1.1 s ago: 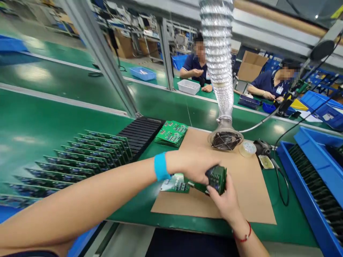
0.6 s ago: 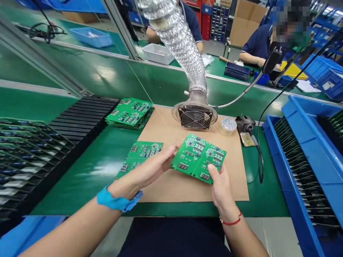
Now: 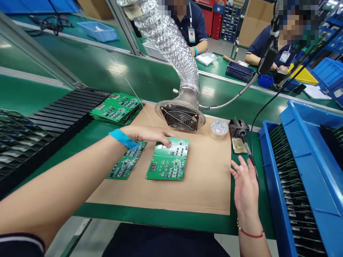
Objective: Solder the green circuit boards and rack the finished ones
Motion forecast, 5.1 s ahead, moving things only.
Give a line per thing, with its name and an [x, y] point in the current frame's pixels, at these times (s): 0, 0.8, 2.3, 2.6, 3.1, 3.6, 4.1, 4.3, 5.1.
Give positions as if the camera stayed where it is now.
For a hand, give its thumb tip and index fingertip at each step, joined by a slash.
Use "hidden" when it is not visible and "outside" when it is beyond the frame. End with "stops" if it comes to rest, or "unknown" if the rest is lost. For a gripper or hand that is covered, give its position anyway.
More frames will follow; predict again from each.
soldering iron: [248, 149] [261, 161] [214, 151] [214, 152] [213, 151] [212, 151] [212, 152] [213, 152] [213, 173]
thin silver solder wire: [138, 99] [126, 96] [140, 116] [143, 117] [142, 119] [142, 120] [148, 121] [146, 121] [130, 136]
left hand: [171, 146]/[178, 147] [159, 132]/[160, 136] [169, 139]/[170, 143] [173, 141]/[175, 144] [176, 139]/[176, 142] [178, 141]/[176, 144] [183, 144]/[181, 147] [182, 144]/[180, 146] [163, 159]/[169, 160]
right hand: [241, 163]/[245, 157] [259, 161]/[268, 165] [211, 149]/[212, 150] [210, 149]/[212, 149] [210, 150]/[211, 149] [211, 151]/[212, 150] [209, 152]/[211, 152] [210, 152]/[212, 150] [209, 171]/[212, 172]

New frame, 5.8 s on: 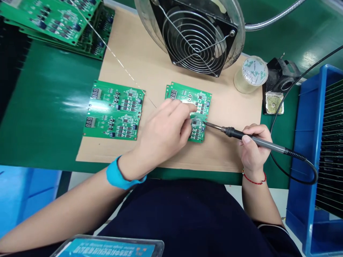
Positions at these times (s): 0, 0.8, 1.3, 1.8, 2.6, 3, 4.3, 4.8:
green circuit board with digit displays: [187, 113] [187, 113] [187, 113] [187, 111] [187, 117] [179, 117] stops
small stack of green circuit boards: [186, 114] [186, 114] [186, 114] [186, 113] [187, 119] [179, 118] stops
soldering iron: [245, 137] [245, 137] [246, 138] [232, 134] [215, 126] [224, 130] [224, 138] [224, 137]
thin silver solder wire: [124, 69] [134, 69] [139, 64] [120, 72] [91, 21] [64, 29] [102, 42] [109, 39]
left hand: [187, 116]/[195, 111] [191, 117]/[200, 115] [198, 121]/[205, 116] [198, 139]/[205, 134] [177, 86]/[180, 88] [154, 92]/[160, 90] [163, 91]/[168, 98] [170, 96]/[175, 103]
right hand: [242, 135]/[242, 135] [242, 135]/[243, 134] [242, 137]/[243, 137] [221, 141]/[224, 124] [201, 131]/[212, 109] [215, 134]/[218, 113] [216, 141]/[218, 130] [216, 141]/[217, 131]

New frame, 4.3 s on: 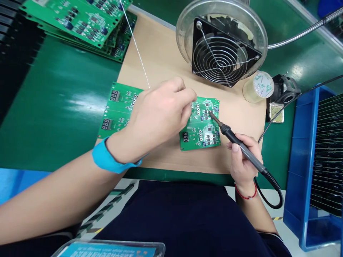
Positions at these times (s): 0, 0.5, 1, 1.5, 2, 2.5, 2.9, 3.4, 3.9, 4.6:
soldering iron: [238, 143] [239, 143] [239, 147] [240, 147] [240, 149] [243, 147] [246, 147] [246, 162] [242, 163] [241, 165]
thin silver solder wire: [139, 54] [146, 51] [147, 55] [144, 59] [163, 57] [139, 67] [132, 80] [142, 63] [167, 63] [172, 69]
left hand: [186, 99]/[185, 104] [192, 104]/[191, 109] [194, 107]/[194, 111] [191, 108]/[193, 112] [200, 110]/[197, 117] [197, 117]/[197, 120] [194, 141]/[200, 141] [186, 122]/[194, 125] [202, 122]/[203, 125] [202, 126]/[210, 125]
right hand: [230, 146]/[233, 136] [230, 146]/[233, 137] [231, 149]/[235, 141] [233, 151]/[237, 142] [233, 152]/[236, 144] [236, 152]/[239, 144] [240, 151]/[243, 143] [241, 166]/[244, 159] [236, 165]/[240, 159] [240, 170]/[241, 164]

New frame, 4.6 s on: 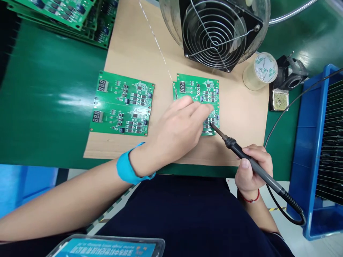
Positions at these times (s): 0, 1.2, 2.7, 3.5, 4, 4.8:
green circuit board with digit displays: [197, 105] [197, 105] [197, 104] [166, 99] [125, 100] [125, 100]
small stack of green circuit boards: [196, 106] [196, 106] [196, 106] [196, 106] [196, 106] [199, 114]
soldering iron: [242, 155] [248, 160] [245, 161] [260, 158] [243, 148] [222, 135]
thin silver solder wire: [158, 46] [159, 53] [107, 39] outside outside hidden
left hand: [199, 115]/[208, 114] [197, 122]/[215, 106] [180, 83]/[175, 67] [140, 61]/[133, 63] [94, 70]/[87, 47] [193, 135]/[200, 126]
right hand: [241, 161]/[242, 154] [235, 160]/[241, 152] [240, 164]/[242, 157] [257, 166]/[259, 158] [233, 154]/[240, 142] [203, 139]/[216, 123]

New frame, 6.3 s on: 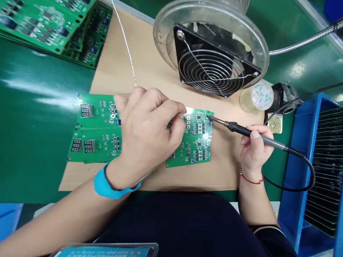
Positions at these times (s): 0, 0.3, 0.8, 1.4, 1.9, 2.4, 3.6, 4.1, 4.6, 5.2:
soldering iron: [248, 133] [248, 133] [247, 134] [247, 134] [258, 139] [254, 157] [251, 159] [253, 159] [233, 162] [231, 160]
thin silver solder wire: [127, 46] [128, 51] [139, 60] [143, 47] [106, 39] [108, 81] [140, 86] [116, 72] [127, 49] [140, 59]
left hand: [176, 110]/[182, 113] [182, 113]/[188, 115] [189, 115]/[193, 119] [182, 113]/[187, 116] [167, 113]/[173, 118] [182, 152]/[185, 159] [196, 141]/[196, 145] [171, 127]/[175, 127] [184, 113]/[185, 114] [190, 118]/[197, 118]
right hand: [252, 131]/[245, 129] [255, 132]/[247, 129] [253, 133]/[245, 131] [252, 132]/[245, 131] [256, 143]/[259, 136] [258, 157]/[253, 153] [253, 158]/[249, 155] [250, 161]/[256, 155] [222, 164]/[229, 156] [221, 162]/[228, 153]

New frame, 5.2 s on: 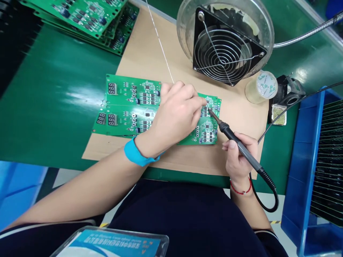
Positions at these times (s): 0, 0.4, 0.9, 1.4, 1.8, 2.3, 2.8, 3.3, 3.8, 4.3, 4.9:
soldering iron: [236, 141] [238, 144] [237, 144] [238, 148] [239, 147] [227, 147] [244, 147] [242, 171] [238, 169] [240, 172] [239, 173]
thin silver solder wire: [160, 44] [165, 45] [164, 50] [172, 53] [170, 50] [148, 34] [86, 35] [117, 53] [130, 67] [131, 74] [142, 78]
left hand: [199, 101]/[203, 105] [192, 103]/[198, 107] [197, 106]/[202, 109] [197, 110]/[206, 109] [199, 107]/[208, 105] [210, 150]/[217, 150] [186, 142]/[186, 146] [171, 125]/[179, 128] [180, 126]/[186, 127] [180, 129]/[187, 131] [188, 132]/[193, 133]
right hand: [225, 144]/[233, 135] [228, 146]/[235, 139] [227, 146]/[234, 139] [229, 149]/[235, 141] [230, 150]/[237, 142] [216, 151]/[220, 140] [232, 148]/[241, 135] [234, 170]/[237, 162] [230, 170]/[233, 162] [232, 174]/[236, 166] [230, 174]/[235, 166]

